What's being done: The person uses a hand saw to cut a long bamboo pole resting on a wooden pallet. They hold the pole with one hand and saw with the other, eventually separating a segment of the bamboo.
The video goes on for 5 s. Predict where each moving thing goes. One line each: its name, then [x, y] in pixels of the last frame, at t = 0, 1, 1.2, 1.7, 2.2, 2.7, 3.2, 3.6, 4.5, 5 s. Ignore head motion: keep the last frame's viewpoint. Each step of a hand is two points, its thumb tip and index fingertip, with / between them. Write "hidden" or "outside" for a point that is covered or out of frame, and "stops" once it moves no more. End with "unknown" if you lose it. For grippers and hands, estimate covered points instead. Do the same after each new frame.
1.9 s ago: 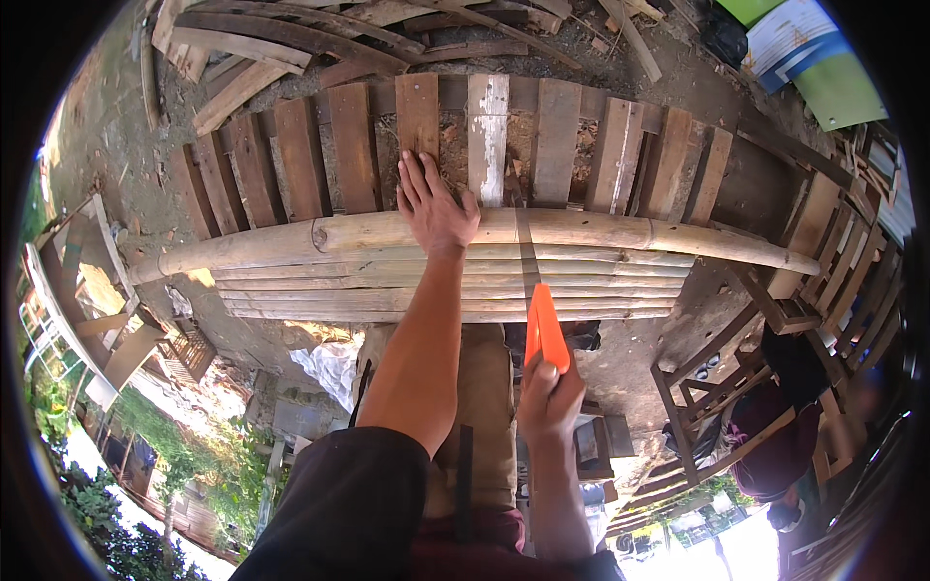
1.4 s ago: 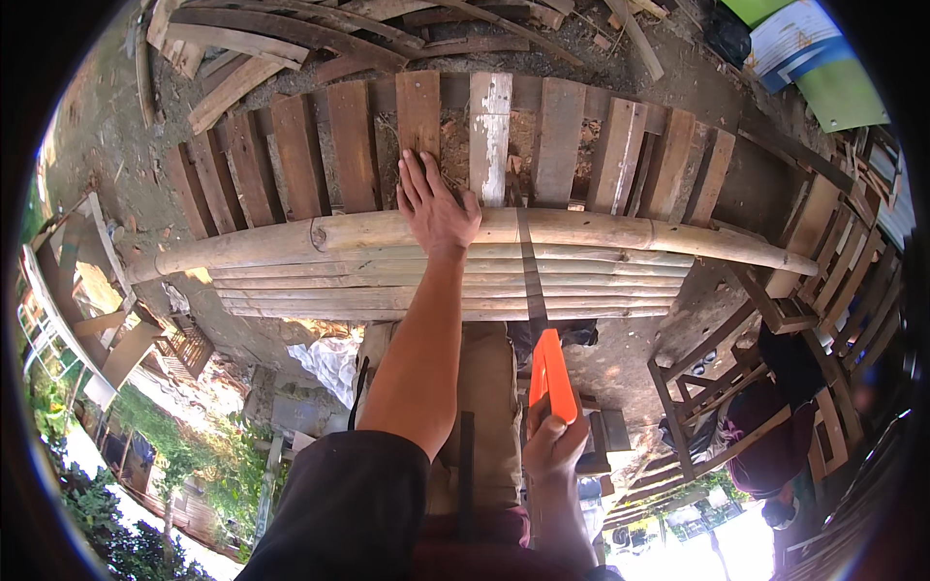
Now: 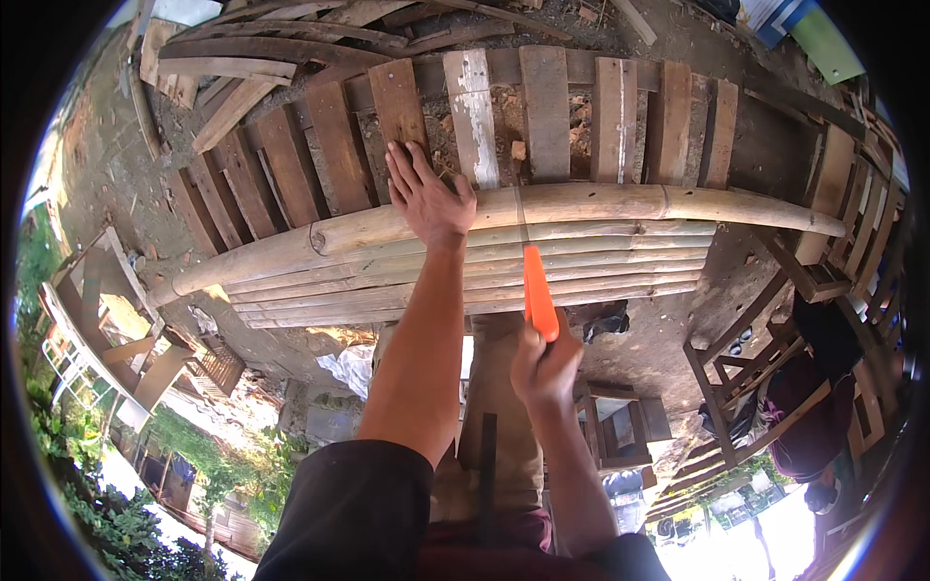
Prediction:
hand saw with orange handle: [532, 259] [532, 249] [540, 249] [543, 251] [563, 342] [554, 341] [551, 353] [545, 357] [531, 267] [529, 258]
left hand: [453, 173]/[407, 140] [457, 172]/[408, 138] [463, 179]/[414, 143] [468, 177]/[417, 141] [457, 165]/[411, 138] [491, 219]/[472, 176] [494, 226]/[475, 186] [497, 219]/[469, 186] [497, 227]/[476, 202] [500, 226]/[477, 201]
right hand: [515, 327]/[529, 326] [525, 294]/[526, 308] [530, 304]/[531, 313] [536, 305]/[537, 324] [548, 399]/[547, 407] [540, 399]/[539, 409] [538, 411]/[540, 421] [535, 414]/[535, 427] [517, 323]/[522, 321] [516, 316]/[518, 322]

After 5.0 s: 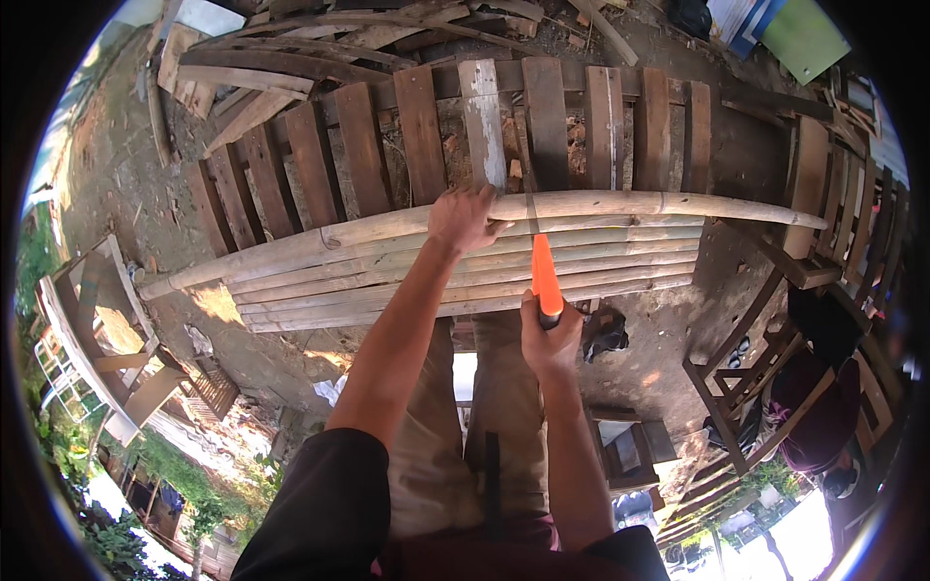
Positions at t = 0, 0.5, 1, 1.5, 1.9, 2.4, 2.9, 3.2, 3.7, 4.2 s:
hand saw with orange handle: [539, 241] [546, 247] [549, 236] [546, 241] [540, 247] [539, 219] [547, 191] [547, 197] [547, 202] [538, 196]
long split bamboo pole: [497, 208] [499, 214] [502, 214] [504, 224] [500, 222] [498, 206] [499, 207] [494, 218] stops
left hand: [507, 225]/[486, 202] [505, 228]/[487, 205] [507, 228]/[490, 208] [502, 238]/[491, 225] [506, 234]/[485, 219] [492, 180]/[484, 196] [492, 180]/[483, 196] [508, 207]/[488, 210] [514, 227]/[494, 220] [505, 200]/[492, 209]
right hand: [529, 296]/[530, 304] [538, 304]/[540, 315] [543, 279]/[548, 302] [537, 280]/[541, 295] [534, 290]/[535, 299] [530, 266]/[531, 279] [540, 220]/[549, 241] [539, 212]/[554, 234] [531, 175]/[552, 198] [528, 171]/[546, 206]

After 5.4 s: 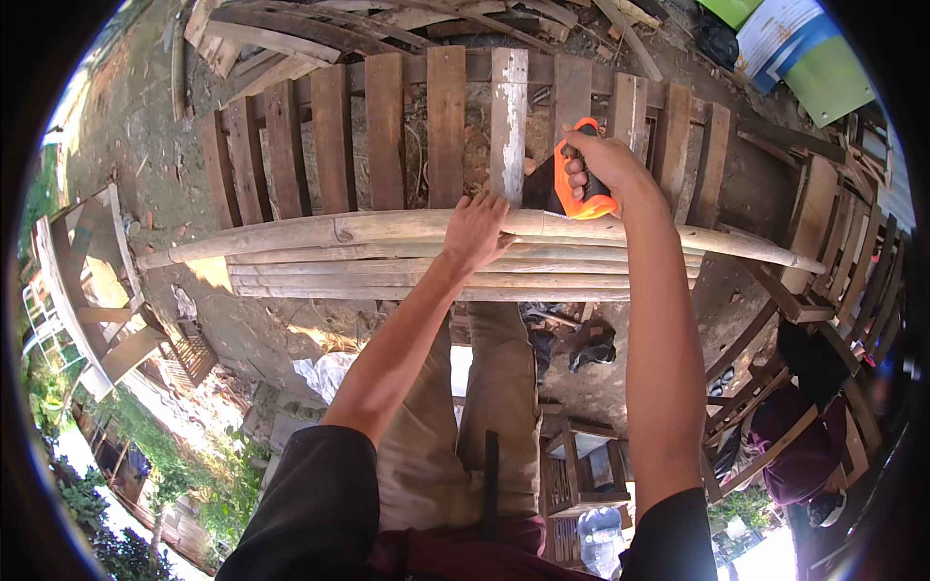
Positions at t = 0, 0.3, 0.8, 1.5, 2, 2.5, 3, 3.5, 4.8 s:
hand saw with orange handle: [564, 177] [567, 159] [593, 254] [580, 272] [571, 297] [570, 296] [577, 295] [564, 288] [564, 270]
long split bamboo pole: [501, 224] [495, 267] [510, 214] [509, 193] [507, 209] stops
left hand: [510, 239]/[501, 212] [493, 282]/[488, 265] [496, 236]/[495, 229] [482, 224]/[466, 171] [489, 234]/[472, 181] [485, 231]/[461, 183] [509, 178]/[462, 144] [500, 139]/[456, 108] [508, 176]/[483, 177]
right hand: [564, 125]/[571, 149] [573, 121]/[590, 150] [588, 310]/[585, 316] [569, 328]/[570, 332] [559, 355]/[561, 364] [556, 362]/[567, 363] [564, 372]/[578, 358] [545, 358]/[561, 358] [548, 332]/[556, 343]

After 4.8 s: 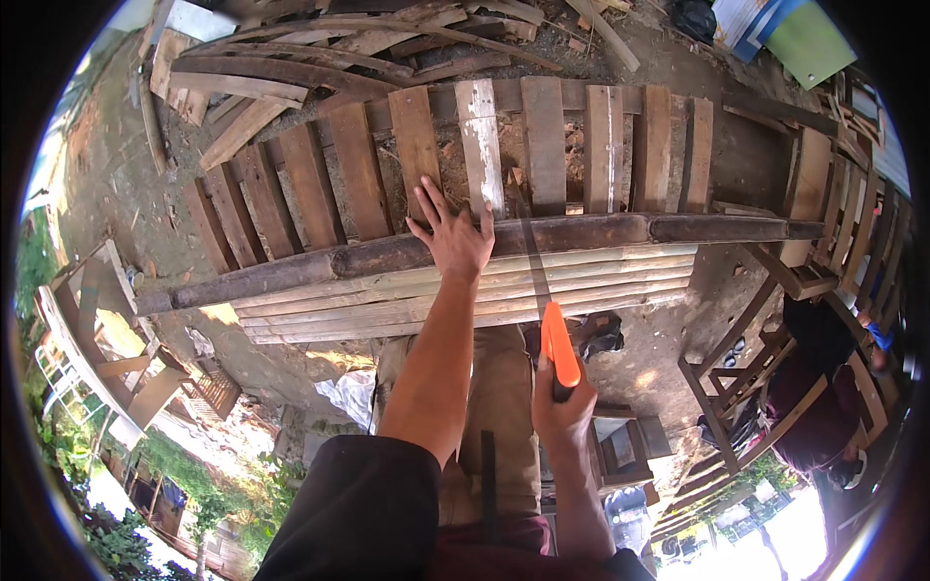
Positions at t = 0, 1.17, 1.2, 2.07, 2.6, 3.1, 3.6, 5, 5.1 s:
hand saw with orange handle: [549, 308] [543, 287] [548, 309] [540, 291] [536, 301] [551, 279] [560, 253] [558, 268] [551, 224]
right hand: [537, 368]/[547, 375] [539, 348]/[543, 352] [541, 373]/[544, 374] [529, 339]/[530, 346] [527, 348]/[528, 356] [556, 331]/[564, 324] [576, 253]/[575, 268] [576, 285]/[561, 263] [572, 198]/[547, 193]

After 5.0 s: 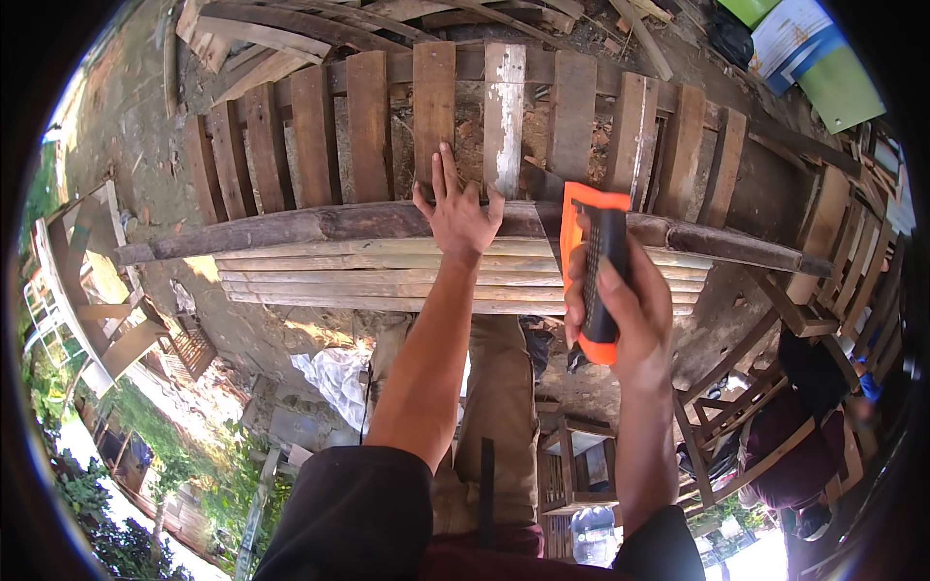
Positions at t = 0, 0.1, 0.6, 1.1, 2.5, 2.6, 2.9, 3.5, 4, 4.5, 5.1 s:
hand saw with orange handle: [578, 240] [576, 186] [563, 100] [573, 127] [545, 370] [547, 370] [560, 370] [529, 308] [579, 183] [563, 100] [558, 93]
left hand: [490, 188]/[475, 188] [492, 189]/[476, 191] [493, 192]/[478, 189] [493, 194]/[478, 192] [484, 164]/[469, 172] [484, 164]/[469, 173] [485, 169]/[471, 180] [483, 170]/[474, 173] [482, 173]/[471, 166] [484, 175]/[465, 157] [483, 182]/[466, 156]
right hand: [600, 260]/[581, 237] [606, 155]/[574, 154] [575, 21]/[563, 35] [607, 43]/[583, 60] [512, 449]/[537, 440] [513, 451]/[538, 445] [531, 446]/[551, 441] [509, 349]/[512, 357] [596, 145]/[575, 169] [565, 24]/[556, 38] [572, 23]/[564, 36]

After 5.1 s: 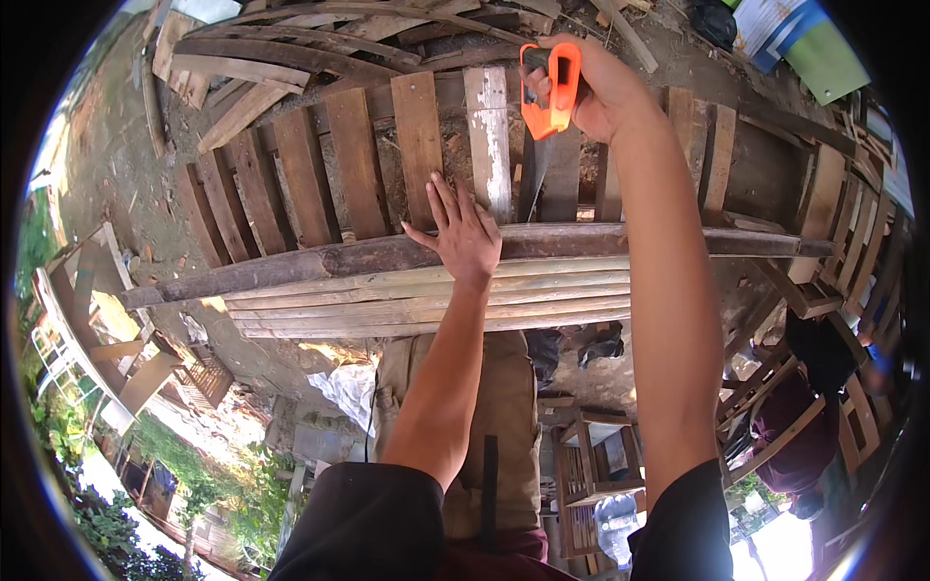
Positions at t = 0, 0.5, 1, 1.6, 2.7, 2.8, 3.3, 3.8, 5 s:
hand saw with orange handle: [543, 119] [624, 289] [646, 360] [592, 372] [555, 376] [554, 379] [564, 362] [560, 260] [556, 212]
long split bamboo pole: [500, 243] [495, 242] [498, 236] [503, 211] [506, 221] [506, 221] [494, 224] stops
left hand: [477, 206]/[458, 181] [511, 235]/[476, 192] [489, 245]/[463, 230] [484, 180]/[452, 201] [470, 213]/[439, 170] [426, 180]/[381, 157] [404, 164]/[348, 165] stops
right hand: [553, 44]/[545, 57] [667, 387]/[652, 362] [650, 481]/[638, 452] [578, 460]/[586, 453] [527, 465]/[548, 434] [526, 469]/[547, 440] [544, 430]/[562, 423] [553, 305]/[560, 312] [549, 240]/[553, 263]

